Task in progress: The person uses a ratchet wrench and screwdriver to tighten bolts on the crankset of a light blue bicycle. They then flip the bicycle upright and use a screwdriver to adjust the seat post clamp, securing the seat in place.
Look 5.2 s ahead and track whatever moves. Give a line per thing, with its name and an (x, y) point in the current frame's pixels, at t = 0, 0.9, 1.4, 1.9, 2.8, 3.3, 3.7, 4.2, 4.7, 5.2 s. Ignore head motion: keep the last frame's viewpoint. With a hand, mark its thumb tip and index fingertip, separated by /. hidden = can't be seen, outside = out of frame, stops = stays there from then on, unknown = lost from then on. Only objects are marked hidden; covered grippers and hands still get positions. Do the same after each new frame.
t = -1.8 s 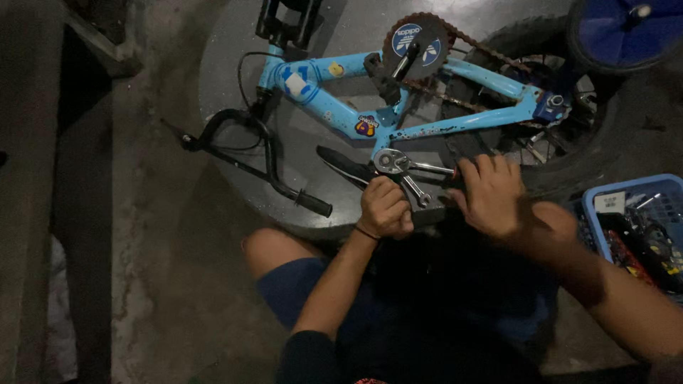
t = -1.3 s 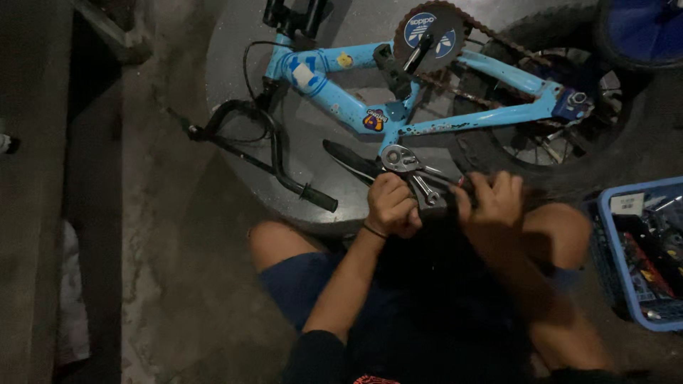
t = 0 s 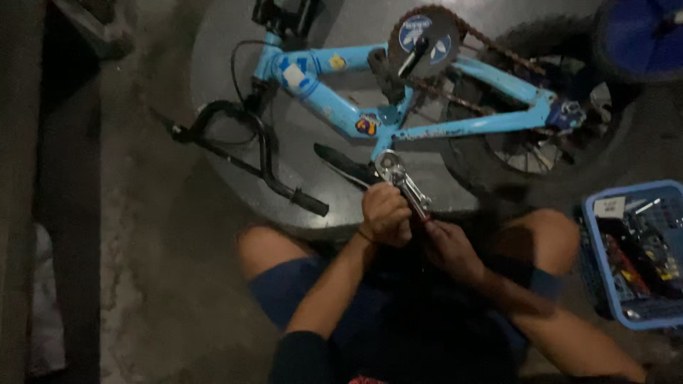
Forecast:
ratchet wrench with red and black handle: (414, 202) (436, 148) (437, 142) (436, 158) (435, 173) (427, 180) (419, 188) (414, 196) (409, 196) (408, 192)
left hand: (411, 212)/(408, 212) (382, 159)/(379, 140) (378, 145)/(378, 135) (379, 141)/(382, 131) (402, 201)/(399, 206) (399, 204)/(397, 206) (397, 203)/(398, 203) (394, 221)/(397, 207) (383, 212)/(384, 201) (380, 188)/(374, 176)
right hand: (429, 226)/(422, 236) (469, 154)/(470, 133) (478, 149)/(501, 127) (463, 175)/(489, 153) (450, 190)/(475, 185) (450, 201)/(464, 203) (437, 210)/(450, 216) (432, 210)/(431, 227) (427, 211)/(428, 234) (412, 222)/(415, 223)

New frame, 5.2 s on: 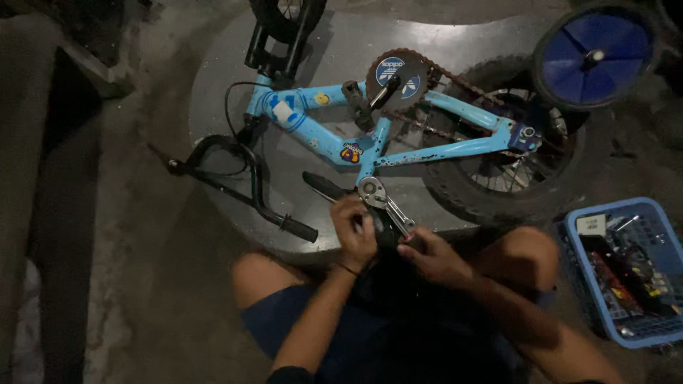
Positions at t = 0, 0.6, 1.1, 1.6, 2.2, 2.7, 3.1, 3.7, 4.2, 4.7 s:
ratchet wrench with red and black handle: (397, 219) (408, 199) (465, 176) (452, 258) (428, 228) (424, 237) (421, 236) (430, 236) (432, 238) (418, 170)
left hand: (369, 215)/(362, 205) (360, 184)/(351, 159) (358, 192)/(354, 176) (359, 185)/(361, 178) (370, 236)/(356, 191) (352, 195)/(349, 189) (356, 198)/(355, 187) (352, 202)/(351, 187) (359, 210)/(354, 182) (370, 190)/(366, 165)
right hand: (402, 247)/(405, 248) (425, 219)/(415, 199) (477, 216)/(469, 193) (471, 289)/(463, 273) (434, 250)/(433, 237) (433, 263)/(435, 244) (430, 263)/(432, 247) (435, 258)/(437, 241) (455, 265)/(447, 244) (445, 175)/(436, 159)

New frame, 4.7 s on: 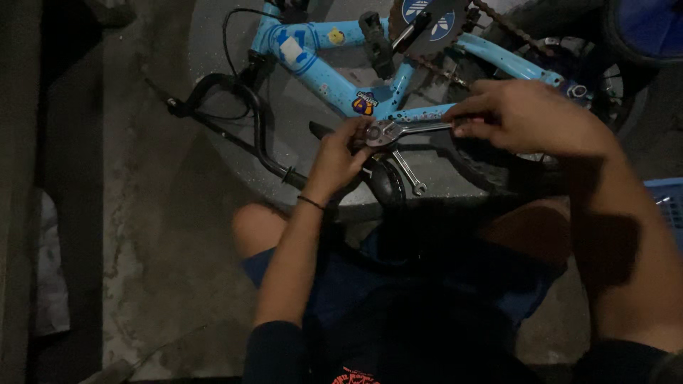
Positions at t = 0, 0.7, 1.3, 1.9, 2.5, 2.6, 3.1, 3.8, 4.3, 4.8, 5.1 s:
ratchet wrench with red and black handle: (429, 127) (425, 134) (424, 158) (415, 168) (402, 175) (395, 181) (430, 154) (443, 120) (435, 135) (432, 145) (433, 144)
left hand: (373, 147)/(371, 117) (371, 131)/(370, 126) (377, 128)/(375, 123) (379, 131)/(378, 122) (353, 177)/(370, 175) (353, 175)/(370, 174) (384, 147)/(376, 119) (374, 129)/(372, 116) (377, 167)/(384, 167) (383, 186)/(390, 180) (381, 179)/(389, 180)
right hand: (459, 134)/(451, 115) (451, 143)/(444, 121) (440, 185)/(435, 161) (427, 195)/(420, 169) (418, 199)/(413, 188) (406, 203)/(406, 194) (463, 183)/(451, 153) (477, 129)/(515, 102) (475, 149)/(500, 127) (462, 157)/(487, 144) (459, 161)/(485, 148)

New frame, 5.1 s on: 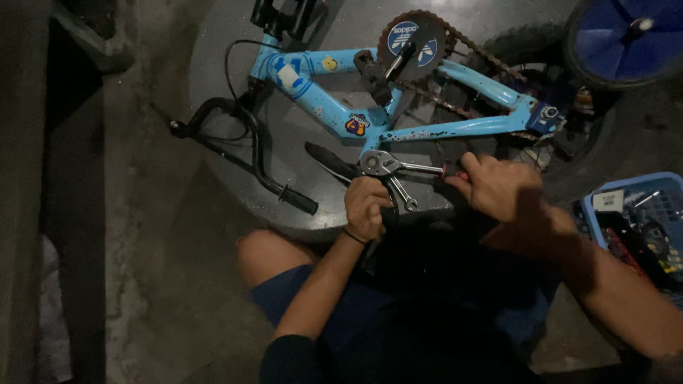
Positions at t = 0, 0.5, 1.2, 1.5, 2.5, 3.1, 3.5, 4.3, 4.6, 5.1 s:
ratchet wrench with red and black handle: (425, 169) (426, 175) (422, 190) (414, 194) (416, 182) (390, 189) (413, 193) (409, 146) (409, 140) (430, 160)
left hand: (379, 205)/(386, 204) (379, 204)/(386, 206) (373, 206)/(384, 201) (371, 207)/(384, 201) (373, 197)/(382, 190) (374, 198)/(381, 188) (387, 168)/(381, 138) (350, 138)/(341, 133) (346, 131)/(337, 126) (347, 153)/(345, 144)
right hand: (450, 183)/(473, 170) (455, 190)/(468, 172) (452, 210)/(471, 219) (447, 219)/(450, 222) (433, 187)/(433, 209) (402, 207)/(402, 230) (420, 221)/(423, 199) (466, 154)/(487, 135) (471, 146)/(492, 134) (451, 166)/(467, 150)

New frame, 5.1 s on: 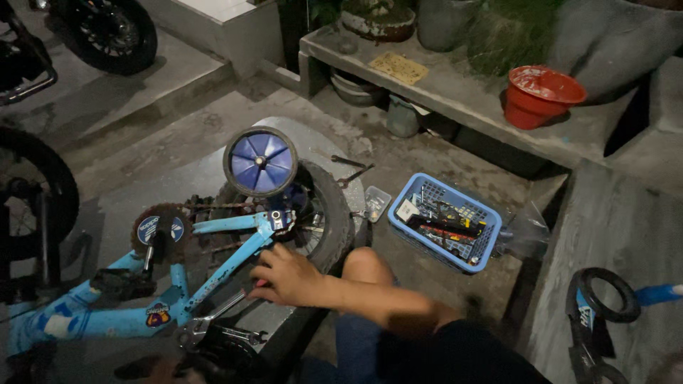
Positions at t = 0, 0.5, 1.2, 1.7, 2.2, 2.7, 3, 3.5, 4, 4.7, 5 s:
ratchet wrench with red and black handle: (231, 306) (229, 317) (263, 318) (265, 316) (265, 321) (272, 318) (268, 326) (280, 331) (273, 336) (257, 330) (246, 297)
left hand: (185, 340)/(180, 333) (227, 377)/(224, 367) (229, 360)/(246, 361) (220, 370)/(228, 348) (244, 382)/(251, 350) (236, 375)/(249, 355) (240, 374)/(250, 352) (250, 381)/(253, 352) (245, 376)/(252, 353) (221, 340)/(194, 316) (210, 326)/(205, 317)
right hand: (252, 296)/(254, 277) (254, 308)/(257, 286) (279, 314)/(285, 297) (298, 324)/(291, 295) (295, 318)/(289, 302) (291, 318)/(289, 310) (293, 325)/(291, 318) (300, 328)/(306, 344) (291, 339)/(307, 355) (286, 337)/(278, 326) (261, 287)/(260, 272)

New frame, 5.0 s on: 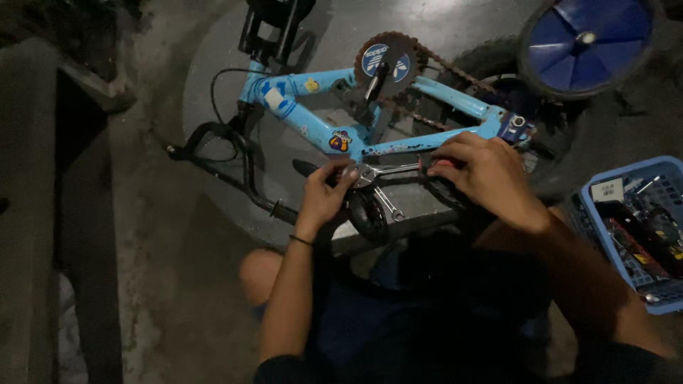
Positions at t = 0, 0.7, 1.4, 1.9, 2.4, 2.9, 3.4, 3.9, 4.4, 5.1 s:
ratchet wrench with red and black handle: (403, 169) (409, 166) (409, 173) (409, 175) (405, 195) (407, 180) (390, 207) (441, 206) hidden hidden
left hand: (355, 172)/(351, 161) (349, 173)/(347, 165) (353, 203)/(354, 188) (373, 216)/(375, 223) (373, 217)/(377, 224) (371, 197)/(349, 162) (341, 197)/(326, 163) (354, 191)/(344, 177) (349, 169)/(350, 165) (344, 181)/(352, 164)
right hand: (431, 170)/(437, 155) (435, 171)/(455, 157) (431, 179)/(443, 162) (427, 185)/(443, 167) (422, 211)/(443, 195) (430, 192)/(441, 169) (438, 232)/(441, 213) (457, 238)/(454, 233) (418, 204)/(431, 200) (373, 191)/(371, 195)

